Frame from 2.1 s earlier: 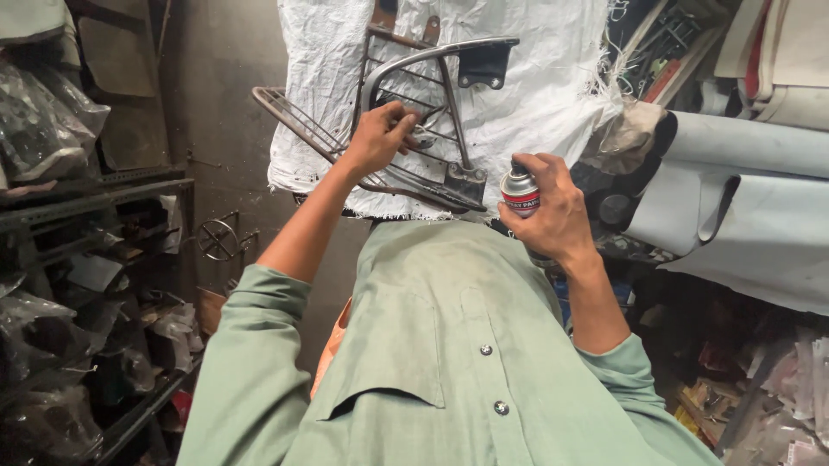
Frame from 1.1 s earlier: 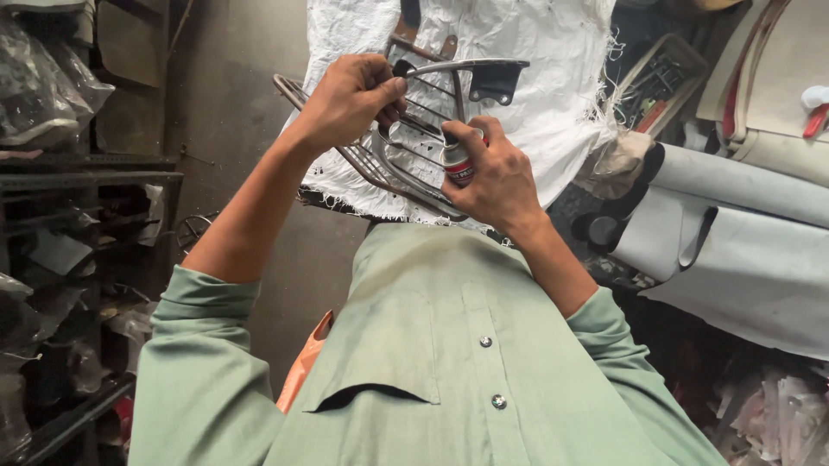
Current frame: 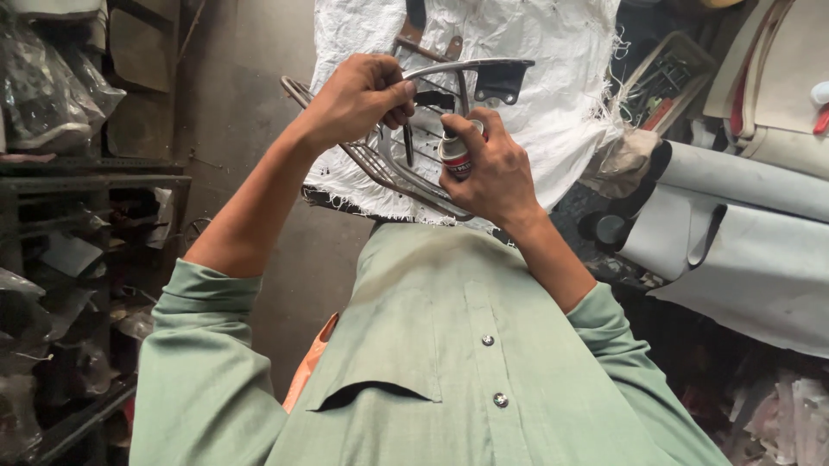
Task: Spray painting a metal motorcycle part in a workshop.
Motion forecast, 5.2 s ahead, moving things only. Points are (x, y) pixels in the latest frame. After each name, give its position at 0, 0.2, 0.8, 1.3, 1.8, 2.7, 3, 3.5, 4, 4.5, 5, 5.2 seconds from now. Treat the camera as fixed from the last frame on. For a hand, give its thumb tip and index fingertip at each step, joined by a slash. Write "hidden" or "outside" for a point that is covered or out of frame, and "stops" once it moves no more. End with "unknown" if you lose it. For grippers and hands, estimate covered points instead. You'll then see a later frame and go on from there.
spray paint can: (457, 153) (459, 152) (460, 179) (472, 175) (505, 172) (508, 180) (510, 181) (521, 177) (509, 184) (507, 193) (492, 201) (489, 203)
small black metal bracket with ring: (414, 116) (418, 112) (435, 102) (457, 98) (467, 110) (450, 102) (444, 102) (447, 111) (443, 122) (429, 135) stops
left hand: (413, 83)/(406, 100) (413, 80)/(406, 96) (424, 55)/(416, 75) (451, 53)/(444, 74) (463, 56)/(450, 77) (450, 53)/(442, 71) (444, 52)/(437, 72) (437, 59)/(428, 82) (436, 68)/(428, 88) (429, 91)/(422, 105) (433, 101)/(425, 112) (437, 99)/(424, 113)
right hand: (444, 169)/(447, 116) (446, 168)/(451, 114) (448, 198)/(447, 150) (456, 195)/(462, 146) (482, 182)/(504, 135) (488, 189)/(507, 144) (489, 189)/(509, 147) (500, 183)/(526, 141) (489, 190)/(507, 149) (492, 202)/(507, 161) (479, 213)/(489, 171) (475, 214)/(486, 173)

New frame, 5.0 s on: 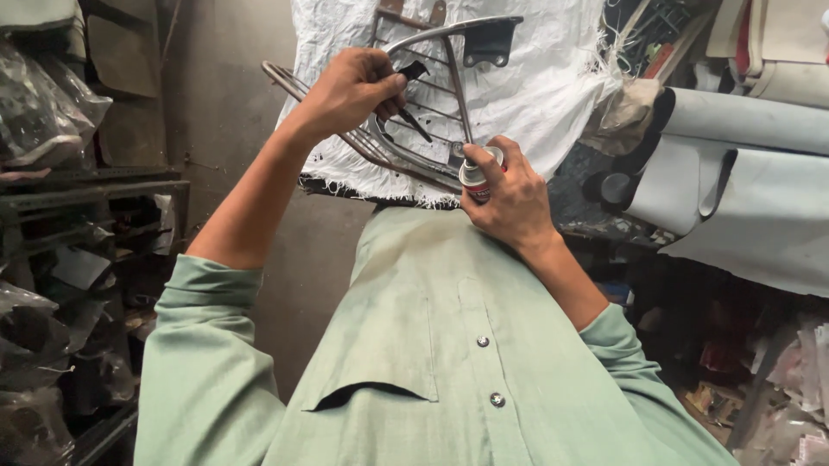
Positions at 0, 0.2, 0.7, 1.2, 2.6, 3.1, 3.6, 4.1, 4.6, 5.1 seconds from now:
spray paint can: (477, 176) (474, 179) (475, 178) (465, 174) (444, 175) (450, 173) (473, 177) (508, 158) (602, 141) (672, 86)
small black metal bracket with ring: (407, 106) (408, 108) (402, 105) (408, 85) (406, 101) (407, 88) (430, 22) outside outside outside
left hand: (404, 77)/(398, 90) (408, 75)/(397, 91) (417, 58)/(405, 72) (433, 42)/(421, 56) (414, 51)/(401, 68) (412, 45)/(401, 63) outside unknown
right hand: (466, 190)/(469, 145) (462, 192)/(466, 147) (462, 186)/(472, 141) (447, 179)/(472, 132) (427, 177)/(454, 138) (431, 177)/(462, 138) (458, 162)/(512, 125) (468, 146)/(565, 110) (528, 117)/(687, 118) (573, 46)/(809, 69)

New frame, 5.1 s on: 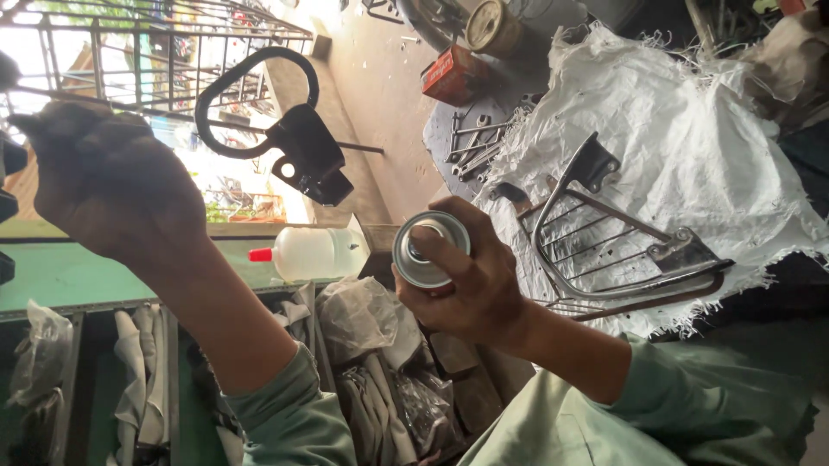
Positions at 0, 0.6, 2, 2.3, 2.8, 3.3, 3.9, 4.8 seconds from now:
spray paint can: (431, 252) (433, 232) (431, 217) (432, 223) (545, 267) (627, 264) (526, 237) (462, 246)
small black metal bracket with ring: (282, 129) (279, 100) (342, 110) (342, 135) (416, 189) (483, 222) (454, 235) (412, 246)
left hand: (41, 139)/(61, 143) (10, 114)/(19, 79) (71, 118)/(91, 100) (81, 128)/(106, 107) (292, 156)/(305, 180) (464, 225)/(471, 234) (448, 252)/(454, 259) (392, 263)/(399, 272)
right hand: (400, 269)/(420, 232) (401, 247)/(420, 215) (403, 228)/(416, 194) (406, 236)/(415, 202) (523, 273)/(534, 244) (614, 275)/(611, 232) (526, 254)/(510, 212) (466, 265)/(448, 227)

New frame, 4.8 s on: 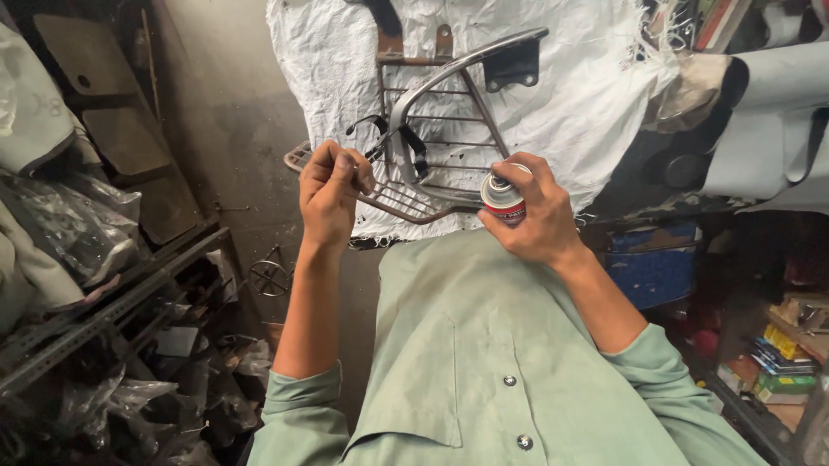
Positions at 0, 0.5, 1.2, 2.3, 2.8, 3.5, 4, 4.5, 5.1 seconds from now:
spray paint can: (504, 197) (491, 214) (487, 228) (536, 244) (540, 245) (533, 231) (512, 225) (497, 199) (487, 185)
small black metal bracket with ring: (391, 140) (386, 140) (418, 143) (486, 133) (474, 128) (448, 139) (421, 163) (422, 155) (420, 149)
left hand: (342, 155)/(348, 172) (332, 162)/(338, 179) (360, 154)/(366, 173) (504, 144)/(503, 159) (528, 143)/(520, 150) (485, 183)/(483, 176) (442, 217)/(445, 209) (440, 220)/(442, 210) (444, 211)/(435, 203)
right hand: (483, 213)/(500, 163) (473, 226)/(481, 185) (466, 237)/(477, 205) (515, 245)/(538, 215) (523, 232)/(550, 195) (514, 222)/(537, 181) (493, 228)/(511, 183) (482, 208)/(493, 160) (473, 204)/(479, 152)

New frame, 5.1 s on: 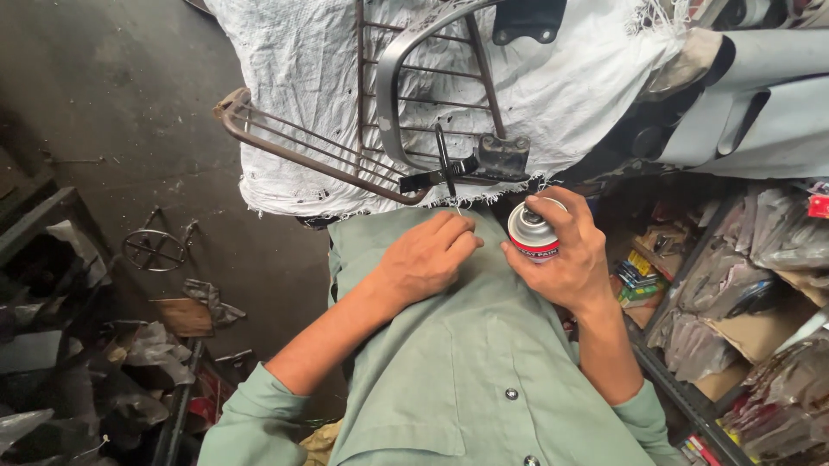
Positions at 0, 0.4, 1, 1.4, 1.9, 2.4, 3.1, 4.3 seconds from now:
spray paint can: (534, 232) (545, 242) (606, 309) (628, 320) (639, 312) (662, 304) (648, 302) (613, 328)
small black metal bracket with ring: (443, 168) (495, 183) (638, 223) (685, 274) (699, 279) (689, 290) (692, 291) (687, 310)
left hand: (473, 250)/(466, 243) (470, 217)/(465, 219) (615, 255)/(557, 257) (675, 305)/(608, 298) (686, 312)/(635, 297) (677, 326)/(620, 312) (685, 316)/(631, 304) (719, 306)/(662, 292)
right hand: (506, 243)/(534, 198) (513, 248)/(551, 213) (551, 296)/(638, 314) (569, 310)/(664, 330) (586, 302)/(674, 317) (612, 287)/(704, 302) (603, 289)/(685, 293) (576, 314)/(644, 319)

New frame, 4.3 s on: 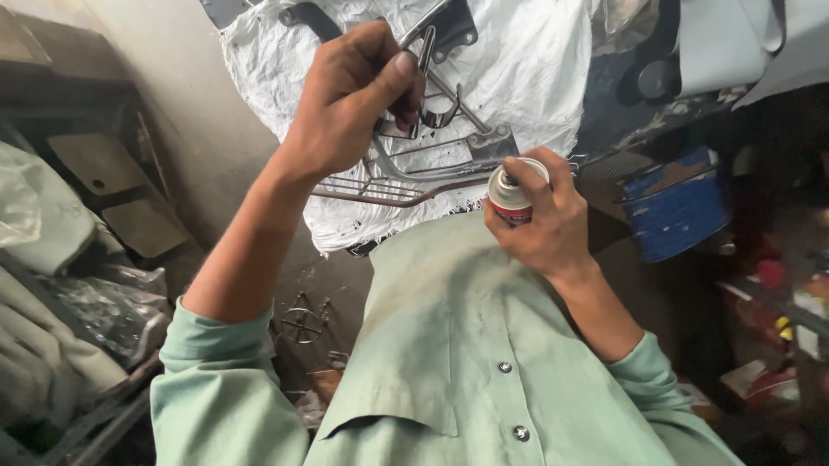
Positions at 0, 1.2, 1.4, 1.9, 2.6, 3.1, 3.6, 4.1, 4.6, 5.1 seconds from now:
spray paint can: (514, 193) (515, 174) (510, 161) (492, 133) (485, 127) (482, 121) (485, 116) (491, 125) (567, 131) (614, 175)
small black metal bracket with ring: (427, 88) (316, 27) (319, 29) (346, 49) (341, 50) (335, 57) stops
curved chrome motorcycle grab rail: (380, 145) (380, 145) (380, 145) (380, 145) (380, 145) (380, 145) (380, 145) (380, 145) (326, 106) (354, 119)
left hand: (408, 57)/(399, 83) outside/(268, 15) outside/(272, 12) (296, 15)/(299, 36) (294, 25)/(300, 42) (280, 38)/(288, 56) (271, 26)/(277, 39) (352, 145)/(333, 139) (364, 128)/(344, 128) (392, 126)/(373, 124)
right hand: (488, 200)/(512, 159) (495, 184)/(509, 129) (490, 172)/(501, 115) (472, 141)/(475, 80) (469, 141)/(471, 81) (466, 136)/(467, 75) (468, 131)/(469, 70) (478, 144)/(474, 75) (542, 137)/(561, 67) (584, 174)/(606, 114)

